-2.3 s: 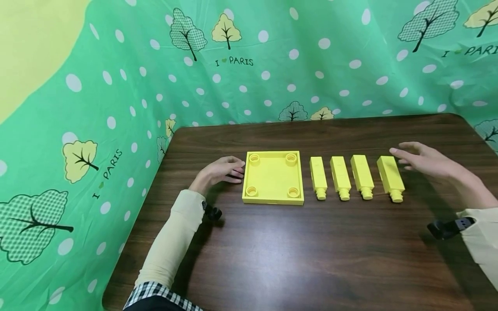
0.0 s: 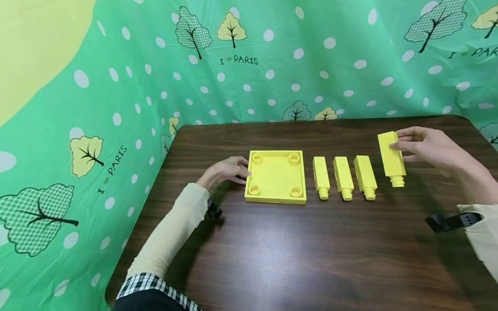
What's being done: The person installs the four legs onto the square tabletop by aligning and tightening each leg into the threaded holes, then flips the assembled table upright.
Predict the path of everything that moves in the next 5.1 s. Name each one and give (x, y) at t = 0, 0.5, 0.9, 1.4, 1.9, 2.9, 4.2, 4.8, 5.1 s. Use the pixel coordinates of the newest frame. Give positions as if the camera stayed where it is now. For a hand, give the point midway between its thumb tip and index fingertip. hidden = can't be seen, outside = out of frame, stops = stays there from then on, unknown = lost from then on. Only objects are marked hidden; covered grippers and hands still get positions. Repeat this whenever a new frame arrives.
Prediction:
yellow plastic table leg: (391, 157) (371, 150) (354, 144) (335, 143) (313, 144) (278, 143) (257, 143) stops
right hand: (403, 138) (382, 132) (367, 127) (348, 127) (326, 129) (289, 132) (267, 135) (265, 135) (264, 128)

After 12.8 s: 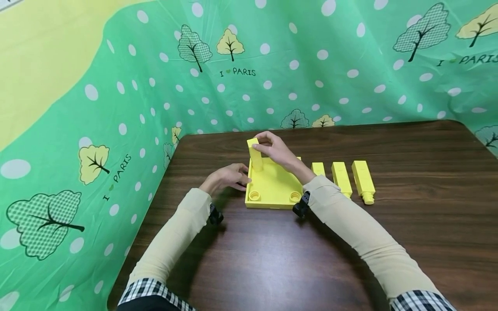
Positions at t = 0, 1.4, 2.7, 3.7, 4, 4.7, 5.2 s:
right hand: (261, 142) (262, 145) (295, 134) (319, 142) (327, 142) (344, 145) (359, 144)

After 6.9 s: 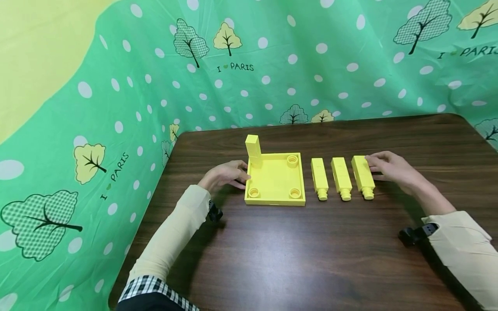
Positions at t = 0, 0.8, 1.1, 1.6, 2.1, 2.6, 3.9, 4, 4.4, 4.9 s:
yellow plastic table leg: (363, 176) (364, 176) (366, 176) (367, 173) (367, 164) (362, 157) (328, 148) (326, 147) (318, 145) (310, 143)
right hand: (379, 156) (371, 161) (375, 160) (377, 158) (380, 147) (375, 140) (344, 133) (341, 133) (333, 131) (326, 131)

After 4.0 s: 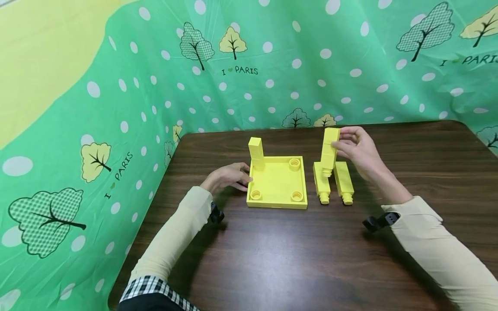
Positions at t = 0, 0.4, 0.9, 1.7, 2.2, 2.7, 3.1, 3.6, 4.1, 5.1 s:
yellow plastic table leg: (329, 150) (321, 148) (314, 146) (305, 146) (298, 145) (297, 146) (296, 149) stops
right hand: (344, 137) (336, 135) (329, 135) (319, 135) (312, 136) (310, 137) (309, 141) (310, 141) (305, 132) (308, 139)

